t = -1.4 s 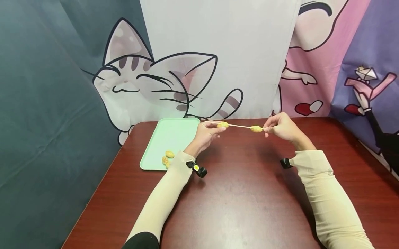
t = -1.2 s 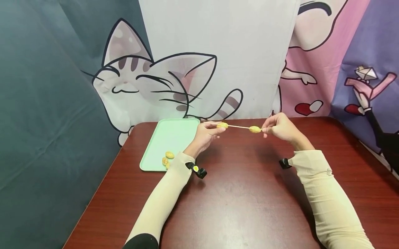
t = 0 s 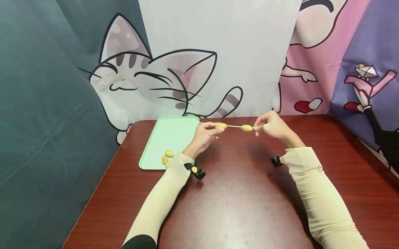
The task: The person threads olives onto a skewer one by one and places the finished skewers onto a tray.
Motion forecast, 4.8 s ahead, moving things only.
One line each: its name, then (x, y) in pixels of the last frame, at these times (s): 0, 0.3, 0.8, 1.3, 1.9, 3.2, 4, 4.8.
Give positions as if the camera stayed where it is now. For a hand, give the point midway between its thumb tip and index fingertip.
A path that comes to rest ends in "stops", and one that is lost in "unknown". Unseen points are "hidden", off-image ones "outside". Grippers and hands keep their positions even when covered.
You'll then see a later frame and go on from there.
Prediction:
yellow-green olive: (221, 126) (221, 126) (223, 126) (224, 127) (227, 127) (229, 128) (229, 128) (242, 127)
left hand: (222, 127) (222, 127) (224, 127) (225, 128) (229, 128) (231, 129) (223, 134) (181, 134)

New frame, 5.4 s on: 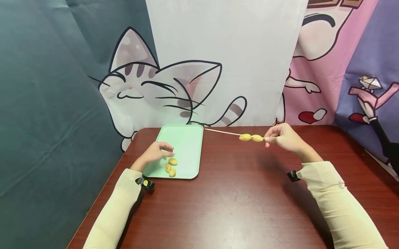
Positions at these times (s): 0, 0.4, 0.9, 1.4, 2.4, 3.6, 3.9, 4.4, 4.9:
wooden skewer with olive: (239, 136) (239, 136) (240, 136) (242, 138) (235, 146) (237, 149) stops
yellow-green olive: (245, 138) (245, 138) (246, 138) (247, 140) (240, 147) (242, 150) stops
yellow-green olive: (173, 162) (174, 162) (174, 162) (178, 154) (194, 144) (199, 146) (201, 147) stops
left hand: (172, 152) (173, 159) (172, 163) (176, 156) (193, 145) (198, 146) (201, 148) stops
right hand: (265, 140) (265, 142) (266, 142) (267, 143) (260, 149) (262, 150) stops

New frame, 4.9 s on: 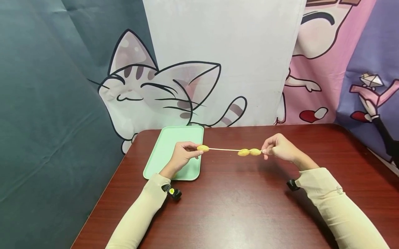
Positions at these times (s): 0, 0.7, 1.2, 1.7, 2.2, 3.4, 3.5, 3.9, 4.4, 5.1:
wooden skewer with olive: (238, 150) (236, 151) (237, 150) (237, 150) (237, 148) (235, 146) (234, 146) (232, 146) (230, 146) (228, 145)
yellow-green olive: (244, 152) (242, 153) (243, 152) (243, 152) (244, 151) (241, 146) (240, 146) (238, 147) (236, 147) (233, 145)
yellow-green olive: (203, 149) (205, 149) (208, 148) (208, 147) (208, 147) (212, 146) (213, 146) (215, 147) (216, 147) (220, 146)
left hand: (202, 150) (204, 150) (206, 150) (207, 150) (206, 149) (211, 148) (212, 148) (213, 149) (215, 148) (219, 148)
right hand: (263, 153) (261, 153) (262, 153) (263, 153) (263, 152) (260, 148) (260, 148) (258, 148) (255, 148) (254, 148)

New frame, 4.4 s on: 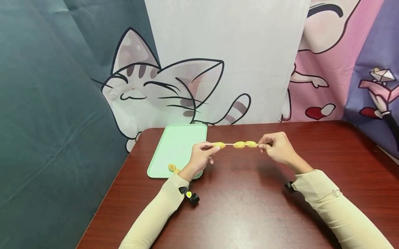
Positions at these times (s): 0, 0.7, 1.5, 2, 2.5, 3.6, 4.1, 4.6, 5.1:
wooden skewer with olive: (233, 145) (231, 144) (231, 144) (232, 141) (235, 141) (235, 144) (236, 144) (236, 151) (241, 151)
yellow-green olive: (239, 145) (237, 144) (236, 144) (235, 142) (240, 141) (242, 144) (243, 145) (242, 151) (246, 152)
yellow-green olive: (219, 145) (223, 145) (225, 144) (224, 142) (228, 141) (230, 145) (231, 145) (230, 153) (234, 154)
blemished yellow olive: (172, 167) (172, 167) (172, 167) (172, 167) hidden (170, 167) (171, 162) (187, 152) (199, 151)
left hand: (218, 147) (222, 147) (225, 146) (222, 145) (203, 153) (170, 169) (171, 164) (188, 155) (200, 152)
right hand: (259, 146) (258, 146) (257, 146) (256, 146) (261, 146) (264, 148) (264, 149) (263, 153) (268, 154)

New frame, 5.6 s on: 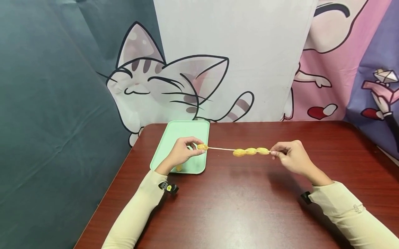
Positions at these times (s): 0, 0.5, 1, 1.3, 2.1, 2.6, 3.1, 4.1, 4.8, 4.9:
blemished yellow olive: (202, 147) (206, 150) (208, 151) (209, 147) (216, 148) (221, 149) (224, 151) (225, 146) (231, 146) (231, 144)
left hand: (203, 149) (207, 152) (210, 154) (209, 148) (216, 151) (221, 151) (224, 152) (224, 150) (190, 150) (185, 153)

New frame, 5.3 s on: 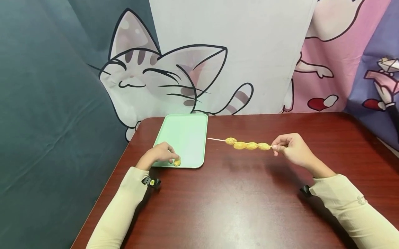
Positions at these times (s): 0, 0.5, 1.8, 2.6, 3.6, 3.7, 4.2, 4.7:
wooden skewer with olive: (244, 144) (246, 145) (246, 150) (245, 149) (247, 151) (247, 150) (245, 152) (243, 152)
yellow-green olive: (177, 163) (183, 159) (204, 147) (204, 146) (207, 146) (209, 147) (211, 147) (213, 148)
left hand: (175, 160) (182, 161) (204, 148) (205, 149) (207, 147) (208, 148) (211, 148) (213, 149)

